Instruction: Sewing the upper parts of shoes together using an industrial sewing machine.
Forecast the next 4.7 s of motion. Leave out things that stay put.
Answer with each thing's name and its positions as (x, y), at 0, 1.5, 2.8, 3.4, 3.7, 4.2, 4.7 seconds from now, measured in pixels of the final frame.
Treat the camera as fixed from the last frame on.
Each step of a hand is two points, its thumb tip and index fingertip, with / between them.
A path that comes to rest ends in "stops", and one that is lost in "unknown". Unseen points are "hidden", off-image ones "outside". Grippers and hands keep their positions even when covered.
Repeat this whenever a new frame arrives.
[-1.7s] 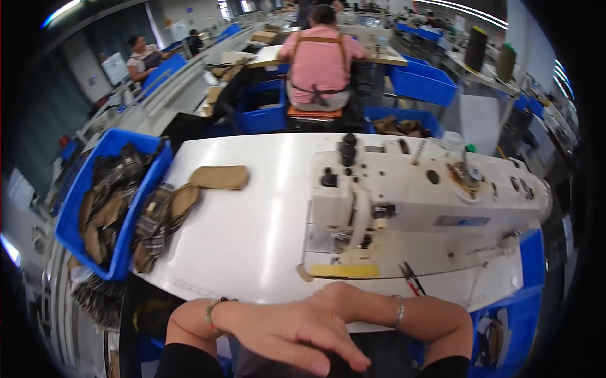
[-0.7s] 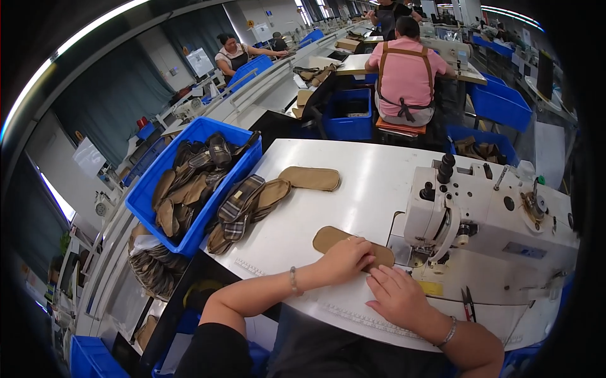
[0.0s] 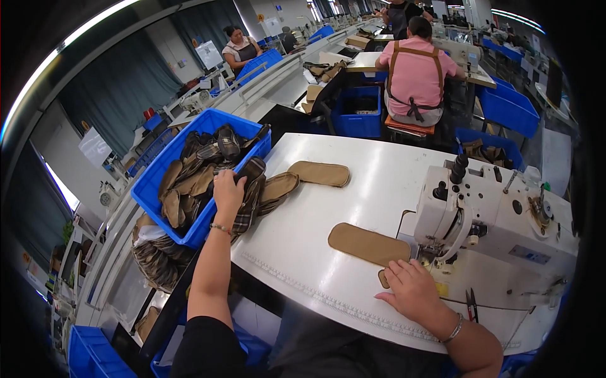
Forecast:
dark plaid zippered fabric piece: (245, 180) (358, 314) (361, 318) (366, 316) (364, 308) (362, 311) (349, 317)
left hand: (243, 178)/(235, 176) (367, 304)/(376, 300) (355, 288)/(354, 306) (351, 275)/(342, 302) (353, 286)/(354, 288) (359, 293)/(359, 287) (362, 314)/(368, 303)
right hand: (377, 298)/(389, 271) (379, 296)/(381, 282) (367, 337)/(374, 331) (367, 323)/(362, 318) (363, 322)/(363, 317) (371, 308)/(367, 302) (374, 302)/(379, 308)

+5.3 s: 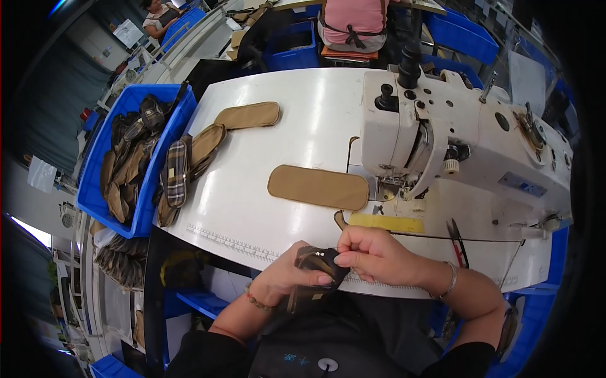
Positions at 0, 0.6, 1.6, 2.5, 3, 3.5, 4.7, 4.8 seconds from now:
dark plaid zippered fabric piece: (313, 277) (317, 275) (322, 282) (308, 283) (319, 226) (315, 210) stops
left hand: (326, 284)/(337, 267) (330, 256)/(333, 252) (321, 253)/(326, 246) (296, 255)/(298, 257) (356, 211)/(357, 206) (365, 200)/(357, 194) (364, 200)/(363, 193) (364, 199)/(363, 193)
right hand: (338, 259)/(345, 260) (340, 249)/(347, 254) (339, 250)/(340, 261) (325, 296)/(334, 293) (355, 232)/(359, 221) (363, 244)/(366, 230) (374, 241)/(368, 227) (375, 241)/(369, 227)

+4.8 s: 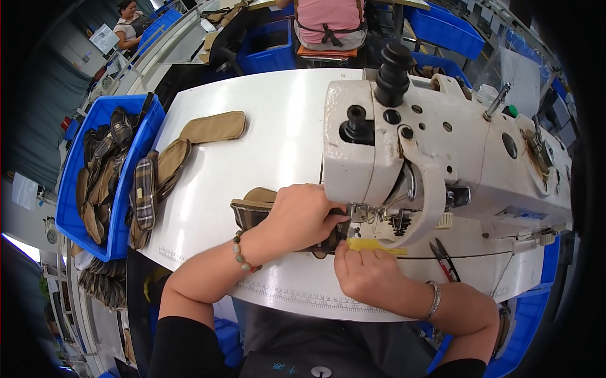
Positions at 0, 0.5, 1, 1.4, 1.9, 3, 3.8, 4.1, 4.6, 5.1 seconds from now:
tan oval fabric panel: (279, 199) (279, 199) (279, 199) (288, 190) (289, 187) (280, 187) stops
dark plaid zippered fabric piece: (288, 229) (288, 230) (292, 227) (300, 209) (302, 207) (296, 205) stops
left hand: (340, 217)/(339, 210) (341, 215)/(338, 207) (341, 212)/(339, 202) (344, 185)/(349, 174) (348, 187)/(349, 173) (344, 215)/(351, 206) stops
right hand: (354, 261)/(346, 247) (353, 260)/(348, 246) (357, 261)/(349, 239) (368, 237)/(359, 214) (375, 230)/(363, 209) (363, 225)/(360, 214) (367, 242)/(358, 223) (369, 237)/(361, 220) (365, 243)/(359, 227) (367, 245)/(358, 220)

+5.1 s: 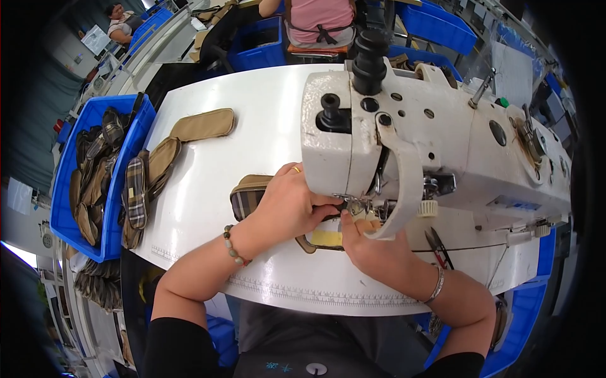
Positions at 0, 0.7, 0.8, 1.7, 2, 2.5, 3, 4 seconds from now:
tan oval fabric panel: (271, 182) (260, 193) (259, 195) hidden hidden hidden (310, 267) (323, 274)
dark plaid zippered fabric piece: (286, 202) (286, 209) (285, 211) (301, 248) (303, 250) (304, 248) (301, 241) (312, 246)
left hand: (332, 213)/(338, 201) (335, 199)/(341, 181) (336, 198)/(341, 180) (331, 204)/(331, 181) (334, 199)/(336, 182) (333, 196)/(333, 177) (332, 194)/(333, 178) (327, 227)/(340, 213)
right hand: (358, 240)/(348, 214) (357, 241)/(349, 219) (357, 241)/(349, 220) (344, 246)/(335, 230) (346, 246)/(336, 226) (349, 243)/(341, 222) (337, 261)/(335, 248) (342, 260)/(343, 246)

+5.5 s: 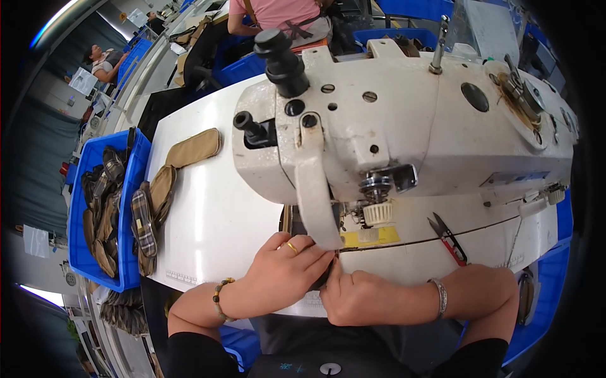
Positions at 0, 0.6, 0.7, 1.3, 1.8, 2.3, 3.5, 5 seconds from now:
dark plaid zippered fabric piece: (305, 232) (314, 229) (314, 221) (318, 209) (315, 202) (313, 195) (314, 201) (313, 190)
left hand: (312, 272)/(329, 251) (315, 268)/(334, 243) (317, 258)/(335, 235) (320, 244)/(332, 229) (317, 236)/(325, 224) (315, 226)/(324, 216) (326, 245)/(331, 232) (329, 218)/(330, 206)
right hand: (338, 287)/(348, 283) (340, 287)/(347, 277) (341, 276)/(349, 271) (351, 258)/(348, 248) (354, 237)/(353, 232) (351, 233)/(356, 234) (351, 256)/(355, 252) (357, 239)/(341, 221)

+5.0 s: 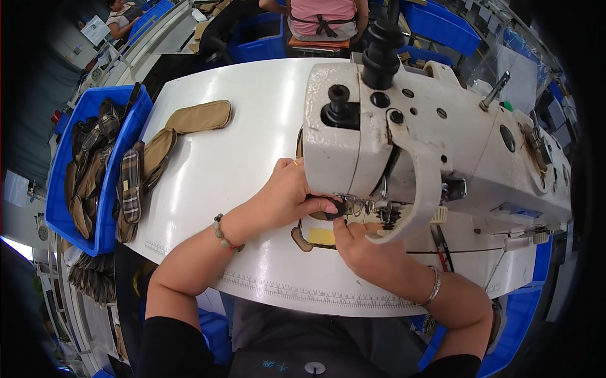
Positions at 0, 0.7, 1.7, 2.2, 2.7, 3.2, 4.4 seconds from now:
dark plaid zippered fabric piece: (320, 184) (318, 173) (322, 179) (321, 179) (317, 179) (318, 182) (310, 163)
left hand: (331, 214)/(333, 203) (328, 203)/(314, 178) (331, 206)/(319, 183) (322, 204)/(312, 185) (326, 218)/(338, 205) (328, 217)/(335, 207) (333, 202)/(336, 185)
right hand: (353, 241)/(341, 220) (356, 222)/(348, 210) (355, 229)/(350, 215) (356, 228)/(348, 214) (357, 233)/(351, 221) (351, 244)/(342, 224) (360, 227)/(349, 204)

